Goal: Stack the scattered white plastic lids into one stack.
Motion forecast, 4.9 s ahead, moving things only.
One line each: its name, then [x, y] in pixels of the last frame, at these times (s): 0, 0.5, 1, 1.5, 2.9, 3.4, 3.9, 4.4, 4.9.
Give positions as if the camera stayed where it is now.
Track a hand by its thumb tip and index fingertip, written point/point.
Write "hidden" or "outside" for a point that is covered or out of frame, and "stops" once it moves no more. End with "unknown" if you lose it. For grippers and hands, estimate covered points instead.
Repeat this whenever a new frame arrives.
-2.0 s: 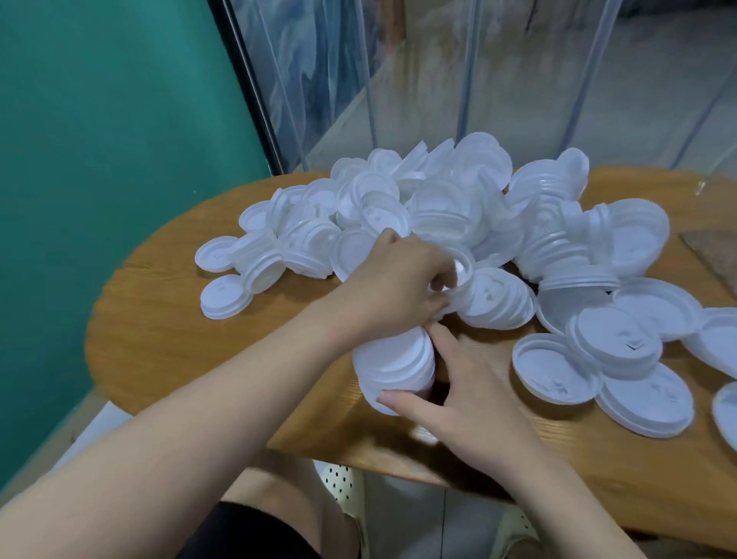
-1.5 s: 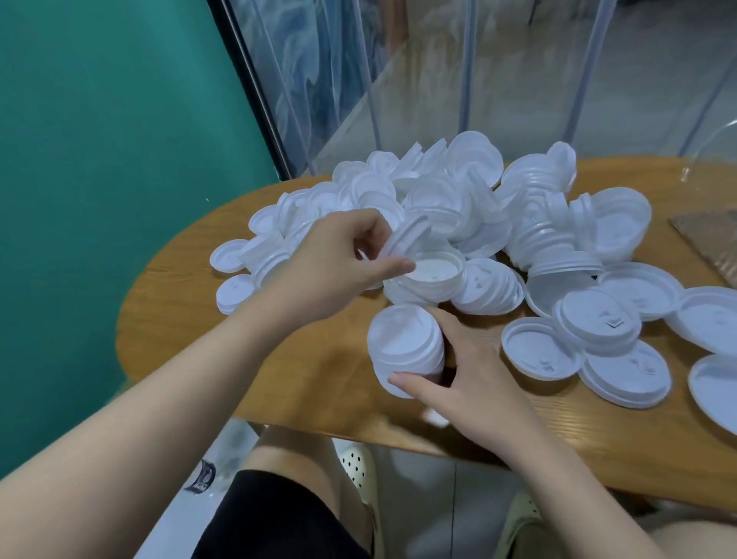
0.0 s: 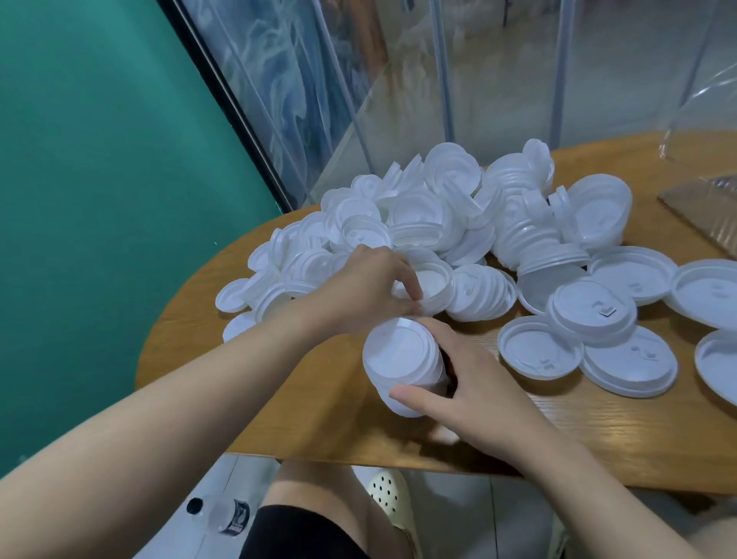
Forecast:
white plastic lid: [421, 281] [400, 275] [388, 266] [363, 259] [399, 348] [397, 344] [396, 344] [408, 347] hidden
white plastic lid: hidden hidden [392, 299] [392, 299] [392, 299] [394, 296] [347, 282] [361, 328] [390, 341]
left hand: [423, 310]/[416, 303] [405, 298]/[396, 296] [380, 288]/[377, 290] [359, 284]/[349, 264] [374, 341]/[384, 322] [368, 315]/[368, 313] [339, 296]/[331, 287] [344, 321]/[356, 310] [378, 330]/[381, 339]

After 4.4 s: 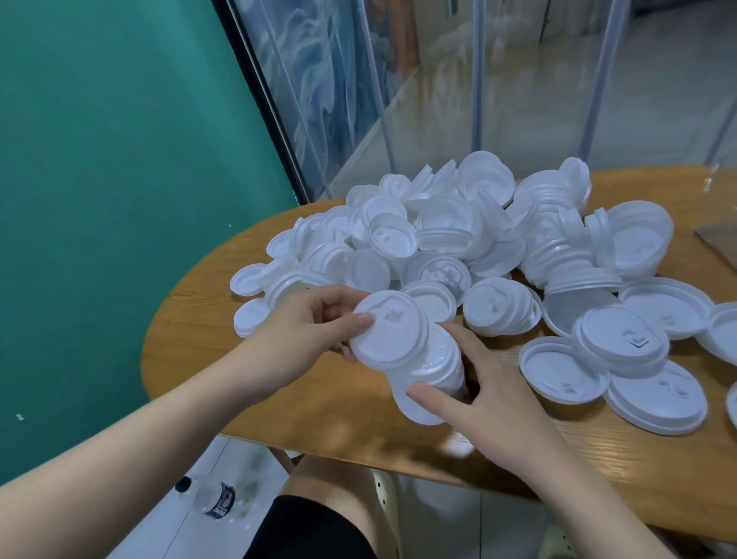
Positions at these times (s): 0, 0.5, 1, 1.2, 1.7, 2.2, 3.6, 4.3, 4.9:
stack of white plastic lids: [426, 377] [424, 375] [426, 376] [427, 374] [429, 372] [441, 380] [441, 374] [431, 364] [427, 362]
white plastic lid: [388, 328] [417, 344] [420, 348] [421, 345] [426, 347] [440, 355] hidden hidden hidden
white plastic lid: [428, 303] [428, 303] [428, 303] [428, 303] [428, 303] [421, 302] [439, 344] [430, 341] [423, 338]
white plastic lid: hidden hidden hidden hidden hidden hidden [410, 306] [406, 305] [372, 291]
left hand: [368, 319]/[381, 310] [401, 332]/[402, 342] [407, 331]/[406, 338] [414, 337]/[408, 312] [410, 314]/[418, 308] [398, 330]/[400, 326] [427, 331]/[421, 327] [403, 334]/[402, 329] [368, 308]/[355, 294]
right hand: [408, 392]/[422, 329] [408, 396]/[420, 327] [407, 396]/[421, 328] [407, 394]/[420, 329] [405, 396]/[431, 323] [422, 410]/[442, 339] [415, 403]/[449, 321] [422, 398]/[447, 323] [413, 392]/[436, 320]

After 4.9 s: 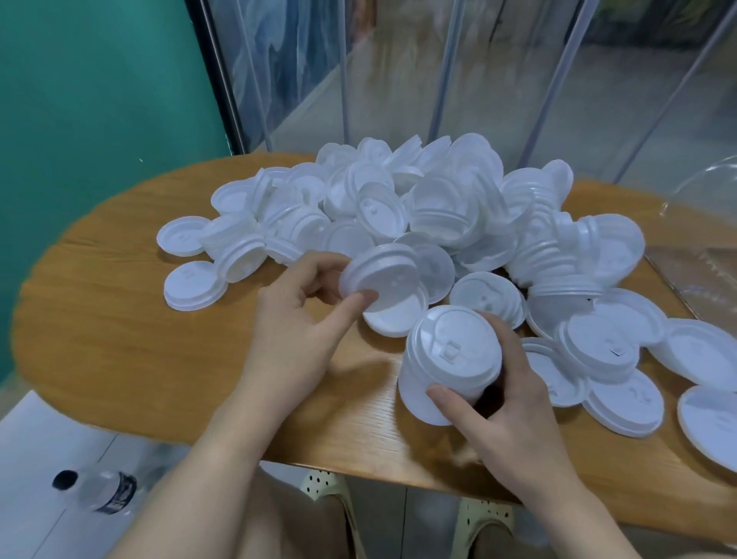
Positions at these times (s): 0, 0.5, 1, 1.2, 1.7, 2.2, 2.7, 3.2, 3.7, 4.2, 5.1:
white plastic lid: [381, 277] [450, 333] [459, 339] [460, 338] [459, 342] [460, 340] [463, 339] [463, 338] hidden hidden hidden
white plastic lid: [395, 313] [395, 313] [395, 313] [395, 313] [376, 306] [352, 319] [372, 308] [426, 265] [462, 323] [477, 339] [473, 340]
white plastic lid: hidden hidden hidden hidden hidden hidden [358, 335] [358, 335] [358, 335] [358, 335] [356, 310]
left hand: [370, 296]/[359, 278] [422, 317]/[420, 307] [437, 317]/[424, 316] [435, 308]/[426, 316] [384, 329]/[384, 327] [379, 346]/[343, 331] [371, 311]/[366, 316] [400, 289]/[378, 272] [416, 303]/[419, 297] [436, 308]/[435, 300] [356, 327]/[348, 333]
right hand: [424, 400]/[462, 321] [430, 396]/[460, 321] [428, 409]/[490, 297] [445, 388]/[473, 308] [435, 401]/[475, 325] [439, 402]/[486, 308] [443, 394]/[491, 303] [435, 388]/[475, 308] [433, 387]/[474, 309] [435, 393]/[479, 298] [456, 370]/[479, 297]

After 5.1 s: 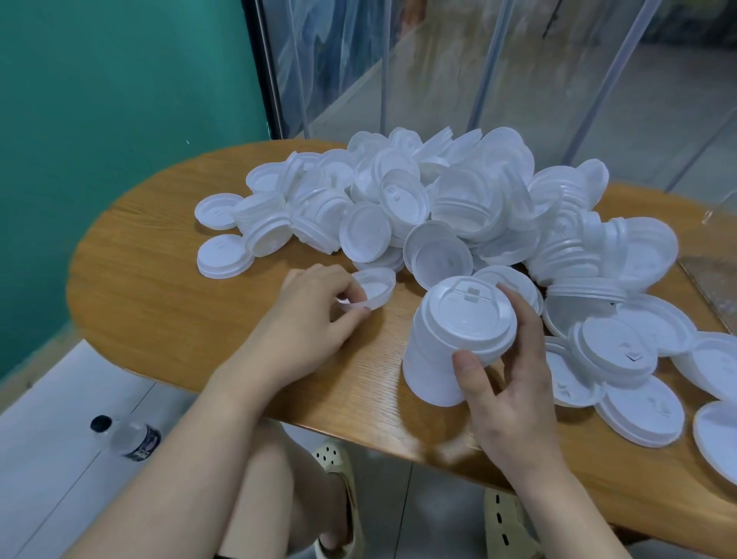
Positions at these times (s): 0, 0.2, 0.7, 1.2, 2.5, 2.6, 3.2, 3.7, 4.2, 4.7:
white plastic lid: [368, 288] [372, 246] [463, 290] [472, 307] [463, 305] [463, 306] [467, 307] [469, 308] hidden hidden
white plastic lid: [442, 263] [442, 263] [442, 263] [442, 263] [442, 263] [442, 263] [412, 264] [384, 255] [458, 282] [469, 298]
left hand: [368, 306]/[360, 310] [378, 280]/[367, 277] [438, 274]/[436, 241] [440, 286]/[450, 279] [403, 291]/[402, 263] [423, 297]/[416, 263] [414, 281]/[400, 276] [379, 268]/[368, 249] [447, 261]/[440, 262] [420, 238]/[420, 249]
right hand: [458, 350]/[490, 286] [454, 358]/[494, 285] [439, 352]/[498, 282] [434, 360]/[486, 286] [439, 359]/[491, 282] [441, 360]/[489, 282] [443, 363]/[492, 284] [443, 360]/[488, 285] [437, 357]/[487, 282] [434, 363]/[485, 282]

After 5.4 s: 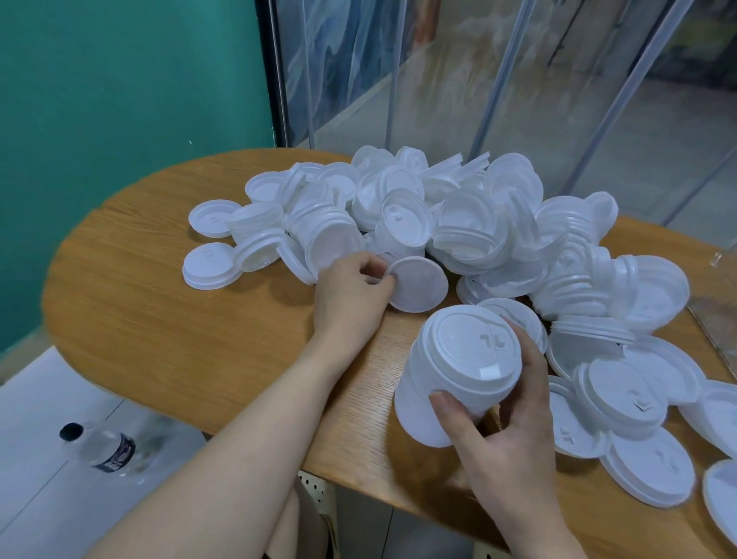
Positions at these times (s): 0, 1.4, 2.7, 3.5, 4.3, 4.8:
white plastic lid: [416, 285] [487, 340] [476, 338] hidden hidden hidden
white plastic lid: hidden [347, 291] [342, 276] [481, 313] [475, 338] [474, 339]
left hand: [389, 275]/[390, 277] [446, 361]/[452, 338] [352, 288]/[334, 287] [476, 290]/[451, 295] [439, 276]/[432, 298] [329, 313]/[338, 313]

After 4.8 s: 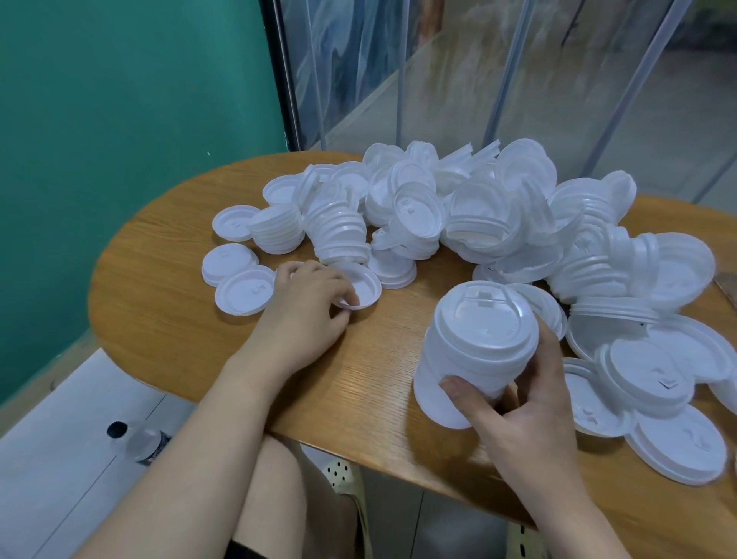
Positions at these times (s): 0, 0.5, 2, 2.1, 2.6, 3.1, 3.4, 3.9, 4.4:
white plastic lid: [351, 285] [411, 261] [486, 311] [484, 312] [485, 311] [489, 309] hidden hidden hidden
white plastic lid: [307, 295] [307, 295] [307, 294] [306, 291] [328, 286] [352, 283] [474, 271] [489, 308] [485, 307]
left hand: [347, 306]/[357, 306] [395, 287]/[386, 276] [306, 322]/[316, 286] [302, 313]/[315, 284] [322, 273]/[329, 272] [336, 268]/[338, 245] [442, 244]/[447, 250] [473, 275]/[459, 293] [392, 230]/[388, 267]
right hand: [441, 396]/[502, 305] [445, 396]/[508, 306] [428, 391]/[507, 314] [431, 389]/[510, 317] [447, 400]/[505, 310] [433, 391]/[502, 308] [431, 385]/[499, 307] [444, 392]/[505, 306] [445, 398]/[505, 308]

